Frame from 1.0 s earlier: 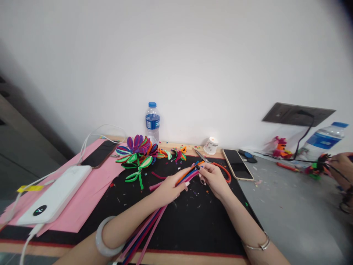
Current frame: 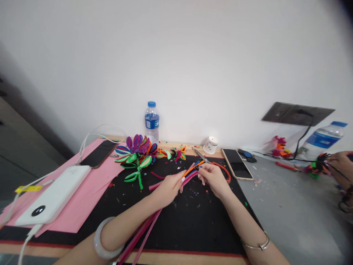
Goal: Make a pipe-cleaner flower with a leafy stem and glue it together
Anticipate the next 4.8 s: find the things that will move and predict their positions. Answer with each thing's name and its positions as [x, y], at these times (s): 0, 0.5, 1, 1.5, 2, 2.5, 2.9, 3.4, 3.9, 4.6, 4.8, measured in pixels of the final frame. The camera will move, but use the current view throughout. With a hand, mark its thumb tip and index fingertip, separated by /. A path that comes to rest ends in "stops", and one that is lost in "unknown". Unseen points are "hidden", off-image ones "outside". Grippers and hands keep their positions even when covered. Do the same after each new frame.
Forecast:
left hand: [184, 178]/[190, 173] [186, 178]/[191, 175] [187, 179]/[193, 178] [187, 178]/[192, 173] [186, 175]/[190, 169] [188, 177]/[190, 181] [189, 179]/[191, 180] [190, 183]/[189, 189] [190, 182]/[191, 188] [187, 175]/[189, 180] [185, 173]/[186, 178]

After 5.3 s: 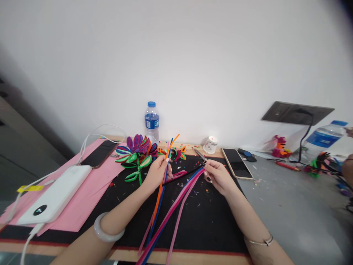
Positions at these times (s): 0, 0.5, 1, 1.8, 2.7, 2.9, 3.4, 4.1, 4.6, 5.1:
bundle of colorful pipe cleaners: [172, 205] [179, 202] [183, 197] [180, 205] [176, 205] [174, 205] [169, 204] [171, 204] [170, 204] [167, 205]
left hand: [170, 160]/[171, 162] [168, 158]/[169, 160] [156, 151]/[157, 151] [180, 166]/[183, 170] [193, 179]/[197, 183] [194, 179]/[197, 185] [191, 173]/[192, 179] [190, 173]/[195, 179] [191, 174]/[196, 179] [192, 175]/[196, 181]
right hand: [204, 165]/[206, 170] [218, 157]/[223, 163] [228, 154]/[234, 161] [211, 162]/[215, 168] [202, 164]/[201, 168] [201, 164]/[201, 168] [202, 164]/[199, 168] [199, 166]/[198, 169] [196, 168]/[194, 169] [195, 169]/[195, 175]

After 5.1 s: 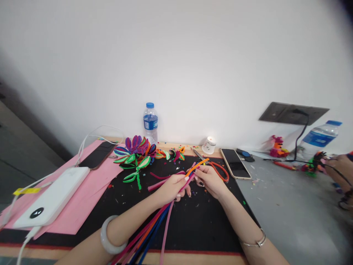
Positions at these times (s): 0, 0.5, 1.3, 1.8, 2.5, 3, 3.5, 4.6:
left hand: [191, 176]/[195, 181] [189, 173]/[194, 177] [188, 173]/[194, 177] [188, 174]/[193, 178] [189, 176]/[193, 182] [189, 175]/[195, 180] [189, 175]/[194, 180] [194, 186]/[197, 184]
right hand: [194, 170]/[193, 175] [195, 168]/[193, 158] [194, 168]/[193, 160] [196, 167]/[197, 161] [195, 170]/[192, 170] [195, 169]/[197, 174] [198, 166]/[199, 171] [203, 161]/[203, 166]

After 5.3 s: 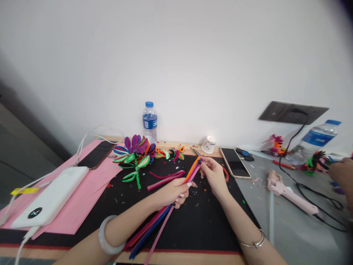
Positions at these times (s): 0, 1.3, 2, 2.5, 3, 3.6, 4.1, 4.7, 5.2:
bundle of colorful pipe cleaners: [170, 203] [170, 205] [172, 205] [170, 206] [176, 200] [187, 189] [175, 197] [171, 196] [169, 187]
left hand: [193, 183]/[195, 186] [195, 190]/[197, 192] [197, 190]/[198, 185] [193, 187]/[193, 196] [194, 186]/[189, 193] [193, 189]/[189, 196] [184, 168]/[180, 184] [180, 172]/[178, 175] [173, 165]/[166, 170]
right hand: [201, 162]/[200, 159] [202, 162]/[203, 165] [201, 162]/[202, 165] [204, 161]/[205, 163] [195, 168]/[195, 177] [210, 158]/[211, 173] [181, 181]/[184, 186] [168, 196]/[168, 197] [178, 194]/[166, 196]

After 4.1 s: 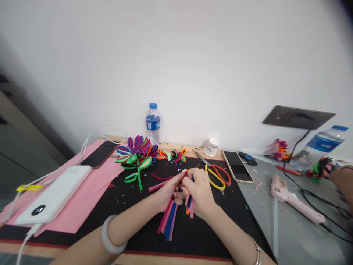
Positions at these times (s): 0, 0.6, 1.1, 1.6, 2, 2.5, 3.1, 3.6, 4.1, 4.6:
bundle of colorful pipe cleaners: [176, 200] [173, 199] [171, 190] [169, 190] [164, 199] [165, 210] [167, 211] [171, 210] [174, 206] [183, 199]
left hand: [186, 171]/[181, 187] [182, 174]/[180, 178] [175, 167]/[168, 172] [175, 167]/[167, 173] [185, 176]/[187, 177] [195, 213]/[183, 207] [191, 211]/[183, 204] [187, 209]/[191, 204] [193, 201]/[193, 186] [194, 188]/[191, 202]
right hand: [182, 184]/[186, 189] [169, 199]/[169, 200] [180, 197]/[168, 199] [186, 188]/[178, 187] [195, 174]/[194, 170] [180, 189]/[185, 192] [182, 187]/[184, 192] [182, 184]/[189, 193] [186, 179]/[195, 189] [196, 171]/[203, 182]

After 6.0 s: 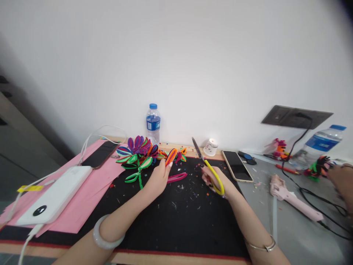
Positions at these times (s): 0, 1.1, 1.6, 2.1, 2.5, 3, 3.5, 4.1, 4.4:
bundle of colorful pipe cleaners: [168, 162] [171, 162] [173, 162] [173, 162] [175, 162] [177, 163] [176, 163] [173, 164] [173, 169]
scissors with yellow and red handles: [207, 168] [200, 179] [200, 179] [200, 179] [199, 179] [200, 178] [200, 178] [212, 167] [206, 166]
left hand: [170, 164]/[170, 167] [170, 165]/[170, 159] [173, 166]/[172, 158] [172, 166]/[172, 159] [173, 166]/[173, 159] [173, 168]/[174, 162] [173, 168]/[174, 161] [173, 169]/[171, 166] [172, 173]/[170, 170]
right hand: [203, 168]/[204, 177] [202, 168]/[193, 191] [205, 165]/[196, 190] [202, 167]/[197, 192] [199, 167]/[197, 189] [209, 164]/[195, 190] [206, 165]/[199, 189] [207, 163]/[210, 175] [207, 171]/[211, 169]

